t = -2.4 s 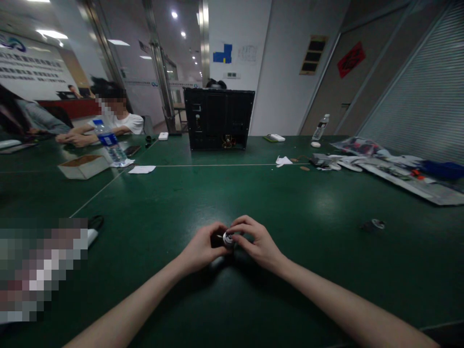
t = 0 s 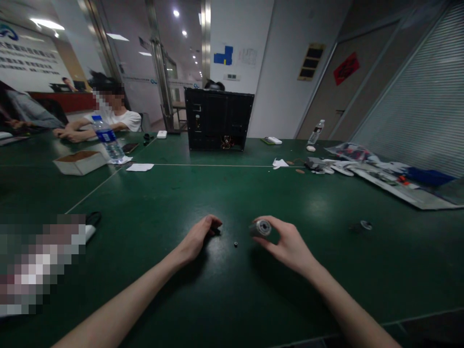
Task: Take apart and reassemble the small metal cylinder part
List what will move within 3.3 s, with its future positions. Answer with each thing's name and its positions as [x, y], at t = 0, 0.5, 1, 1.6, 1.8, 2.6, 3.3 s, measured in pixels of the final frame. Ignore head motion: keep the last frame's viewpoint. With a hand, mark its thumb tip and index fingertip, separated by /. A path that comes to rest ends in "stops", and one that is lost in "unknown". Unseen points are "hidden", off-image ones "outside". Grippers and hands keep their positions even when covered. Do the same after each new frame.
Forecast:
large flanged metal cylinder: [262, 228] [424, 263] [408, 253] stops
tiny silver nut: [236, 245] [236, 245] [236, 245] [231, 235] [230, 232] stops
left hand: [211, 215]/[222, 225] [216, 220]/[226, 229] [217, 221]/[226, 231] [218, 223]/[226, 233] stops
right hand: [258, 239]/[256, 226] [402, 260]/[418, 266] [393, 240]/[436, 226] [233, 245]/[229, 245] [230, 234]/[229, 234] stops

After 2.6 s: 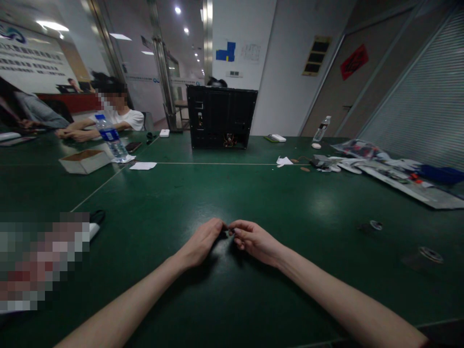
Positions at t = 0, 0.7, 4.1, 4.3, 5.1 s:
small flanged metal cylinder: [373, 226] [373, 226] [375, 227] [353, 228] [228, 237]
right hand: [235, 232]/[230, 228] [236, 234]/[231, 230] [373, 229]/[376, 218] unknown

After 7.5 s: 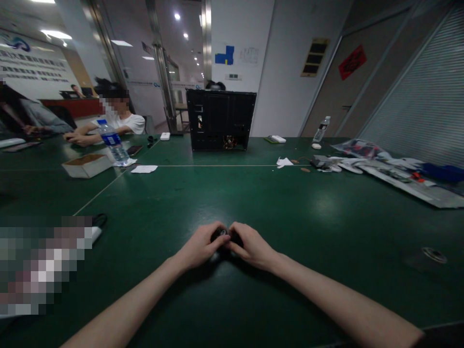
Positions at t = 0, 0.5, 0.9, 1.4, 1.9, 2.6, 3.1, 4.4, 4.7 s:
left hand: [229, 236]/[229, 239] [227, 229]/[227, 233] [226, 223]/[227, 232] [228, 225]/[228, 232] [229, 227]/[230, 229] [229, 229]/[230, 231] [229, 229]/[228, 233] [232, 236]/[232, 238] [232, 236]/[232, 238]
right hand: [226, 244]/[231, 240] [229, 247]/[228, 232] [229, 245]/[227, 228] [229, 246]/[224, 227] [231, 232]/[230, 226] [229, 234]/[232, 233] [228, 236]/[229, 234] [228, 239]/[225, 228] [229, 236]/[225, 229]

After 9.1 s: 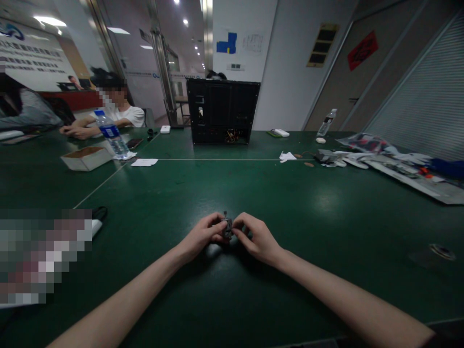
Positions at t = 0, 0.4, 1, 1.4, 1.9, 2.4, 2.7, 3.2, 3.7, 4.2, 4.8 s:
left hand: [229, 223]/[229, 224] [229, 223]/[229, 225] [229, 223]/[230, 225] [230, 224]/[230, 226] [229, 224]/[230, 225] [233, 235]/[236, 228] [233, 238]/[236, 232] stops
right hand: [236, 231]/[234, 231] [235, 233]/[234, 231] [234, 232]/[229, 231] [233, 234]/[230, 235] [233, 238]/[232, 233] [235, 229]/[233, 222] [235, 230]/[232, 229] [234, 230]/[234, 229] [233, 230]/[236, 230] [234, 230]/[233, 228] [240, 223]/[239, 221]

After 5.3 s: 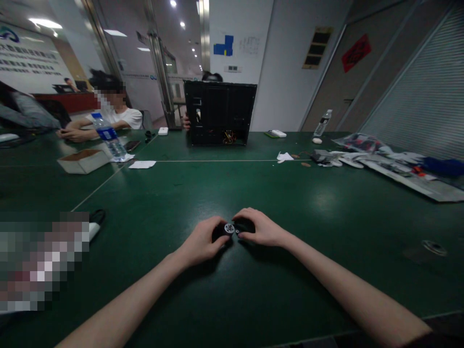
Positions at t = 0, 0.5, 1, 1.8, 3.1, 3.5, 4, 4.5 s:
small flanged metal cylinder: [229, 229] [235, 225] [367, 212] [369, 217] stops
tiny silver nut: [237, 232] [237, 232] [237, 232] [237, 232] [236, 218] stops
right hand: [239, 237]/[232, 223] [233, 231]/[232, 223] [356, 212]/[361, 205] [282, 220]/[278, 205] [238, 217]/[234, 219] [237, 218]/[235, 218] [235, 222]/[231, 220] [237, 220]/[235, 221]

